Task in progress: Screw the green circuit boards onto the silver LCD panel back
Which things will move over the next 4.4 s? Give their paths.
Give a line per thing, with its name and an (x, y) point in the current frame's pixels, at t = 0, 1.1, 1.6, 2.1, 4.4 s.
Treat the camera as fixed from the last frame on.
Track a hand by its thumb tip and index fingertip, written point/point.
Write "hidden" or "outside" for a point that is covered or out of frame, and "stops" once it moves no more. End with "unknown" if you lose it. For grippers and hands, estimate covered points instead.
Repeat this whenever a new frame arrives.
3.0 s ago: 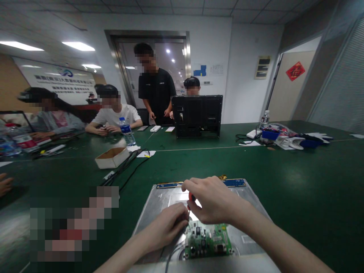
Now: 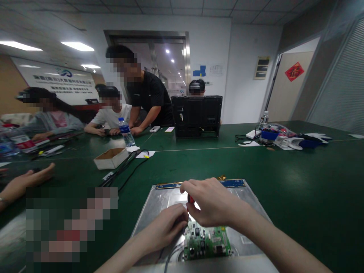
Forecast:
right hand: (190, 204)/(184, 196) (189, 207)/(184, 198) (185, 205)/(186, 198) (188, 203)/(185, 196) (180, 201)/(189, 195)

